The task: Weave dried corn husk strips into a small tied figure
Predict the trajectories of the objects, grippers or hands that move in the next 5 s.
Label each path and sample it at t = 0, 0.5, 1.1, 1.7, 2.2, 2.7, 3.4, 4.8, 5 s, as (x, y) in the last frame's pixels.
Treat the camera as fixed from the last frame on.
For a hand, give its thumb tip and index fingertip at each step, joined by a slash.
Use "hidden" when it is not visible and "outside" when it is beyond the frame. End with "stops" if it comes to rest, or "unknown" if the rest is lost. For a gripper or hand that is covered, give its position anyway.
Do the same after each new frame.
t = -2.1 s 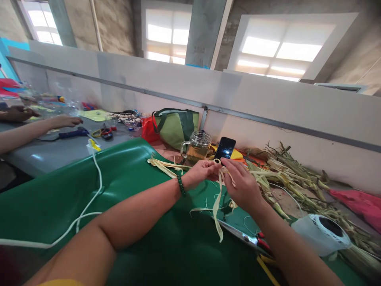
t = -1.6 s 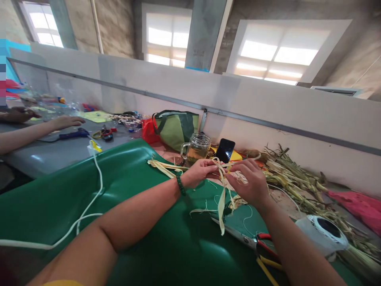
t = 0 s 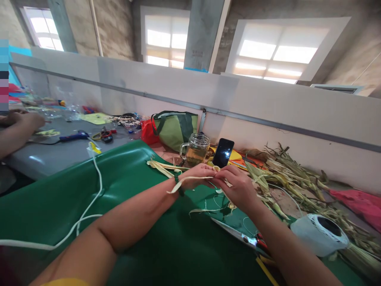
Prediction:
left hand: (221, 179)/(218, 180) (224, 176)/(223, 180) (224, 182)/(223, 183) (220, 176)/(217, 176) (225, 175)/(221, 177) (226, 178)/(224, 179) (224, 170)/(219, 174) (225, 175)/(223, 178) (225, 176)/(222, 178)
right hand: (215, 177)/(214, 179) (221, 178)/(218, 178) (226, 176)/(227, 179) (219, 184)/(213, 184) (219, 173)/(218, 175) (221, 169)/(223, 175) (232, 169)/(231, 172) (224, 167)/(228, 176) (224, 167)/(227, 176)

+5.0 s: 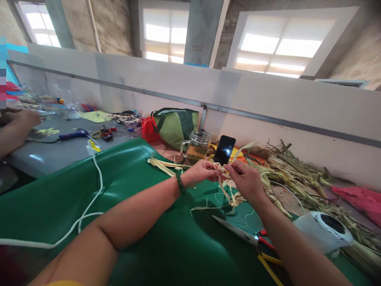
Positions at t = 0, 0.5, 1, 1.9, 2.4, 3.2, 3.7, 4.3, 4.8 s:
left hand: (226, 174)/(223, 176) (224, 169)/(220, 171) (225, 173)/(221, 174) (225, 173)/(222, 172) (226, 175)/(224, 175) (225, 168)/(222, 173) (223, 164)/(222, 168) (225, 168)/(220, 171) (223, 165)/(228, 173)
right hand: (225, 165)/(228, 174) (241, 177)/(231, 173) (237, 173)/(230, 172) (229, 178)/(226, 172) (229, 169)/(232, 167) (225, 166)/(229, 170) (218, 179)/(208, 180) (233, 169)/(230, 169) (230, 168)/(229, 175)

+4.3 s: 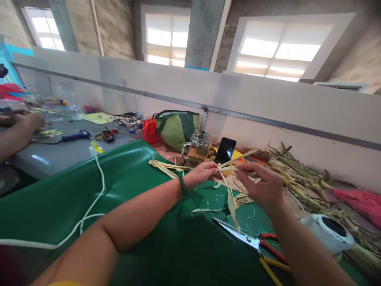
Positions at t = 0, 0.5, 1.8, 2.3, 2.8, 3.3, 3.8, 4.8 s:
knotted corn husk strip figure: (221, 169) (223, 167) (226, 170) (221, 170) (217, 167) (217, 171) (219, 179) (217, 168)
left hand: (226, 170)/(221, 173) (224, 166)/(229, 175) (223, 163)/(229, 178) (228, 172)/(223, 175) (217, 167)/(218, 169) (221, 175)/(221, 180) (226, 183)/(220, 188) (214, 166)/(215, 166)
right hand: (234, 171)/(231, 171) (231, 170)/(230, 177) (228, 165)/(227, 178) (223, 172)/(221, 177) (237, 163)/(221, 183) (225, 177)/(227, 186) (227, 176)/(226, 179) (228, 165)/(222, 184)

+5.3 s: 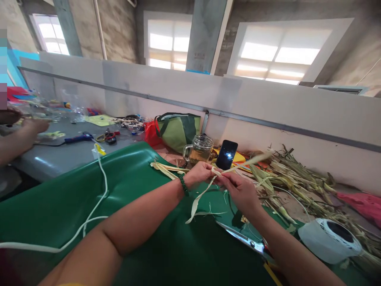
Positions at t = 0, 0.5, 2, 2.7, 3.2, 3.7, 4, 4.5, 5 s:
knotted corn husk strip figure: (216, 172) (221, 170) (226, 187) (217, 167) (218, 172) (221, 171) stops
left hand: (227, 171)/(221, 177) (230, 180)/(229, 176) (235, 192)/(228, 195) (223, 167)/(220, 169) (227, 177)/(224, 177) (229, 175)/(224, 177) (229, 172)/(225, 176) (228, 173)/(223, 172) (229, 173)/(223, 173)
right hand: (219, 175)/(216, 178) (221, 173)/(224, 179) (226, 176)/(225, 180) (221, 189)/(220, 194) (217, 181)/(211, 181) (225, 170)/(226, 175) (226, 170)/(228, 176) (232, 167)/(231, 176) (232, 176)/(228, 175)

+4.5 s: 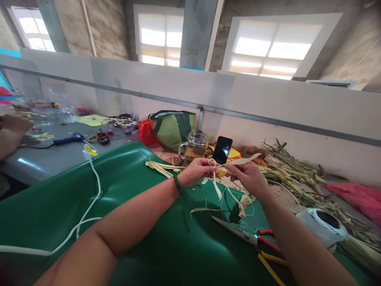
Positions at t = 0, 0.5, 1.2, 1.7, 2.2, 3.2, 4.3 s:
left hand: (222, 169)/(217, 169) (222, 169)/(217, 170) (225, 173)/(217, 175) (226, 175)/(218, 175) (228, 176)/(218, 181) (224, 178)/(217, 176) (215, 175)/(209, 179)
right hand: (226, 164)/(225, 172) (225, 172)/(223, 171) (219, 171)/(223, 178) (221, 173)/(224, 183) (232, 164)/(230, 174) (233, 160)/(233, 168) (223, 176)/(226, 184)

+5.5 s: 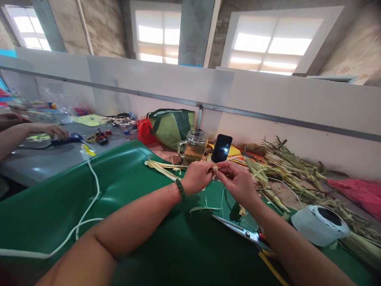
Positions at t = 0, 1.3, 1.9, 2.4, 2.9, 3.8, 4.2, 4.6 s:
knotted corn husk strip figure: (214, 168) (218, 178) (216, 165) (218, 169) (223, 178) (221, 173) (220, 172) (221, 177)
left hand: (211, 170)/(213, 173) (217, 187)/(214, 193) (222, 170)/(216, 171) (225, 178)/(220, 177) (228, 190)/(222, 188) (226, 189)/(225, 167) (225, 166)/(227, 168) (215, 153)/(217, 155)
right hand: (215, 172)/(216, 168) (245, 165)/(244, 169) (221, 167)/(222, 166) (226, 165)/(226, 162) (226, 167)/(229, 171) (215, 178)/(224, 184) (217, 172)/(226, 184) (218, 173)/(230, 184)

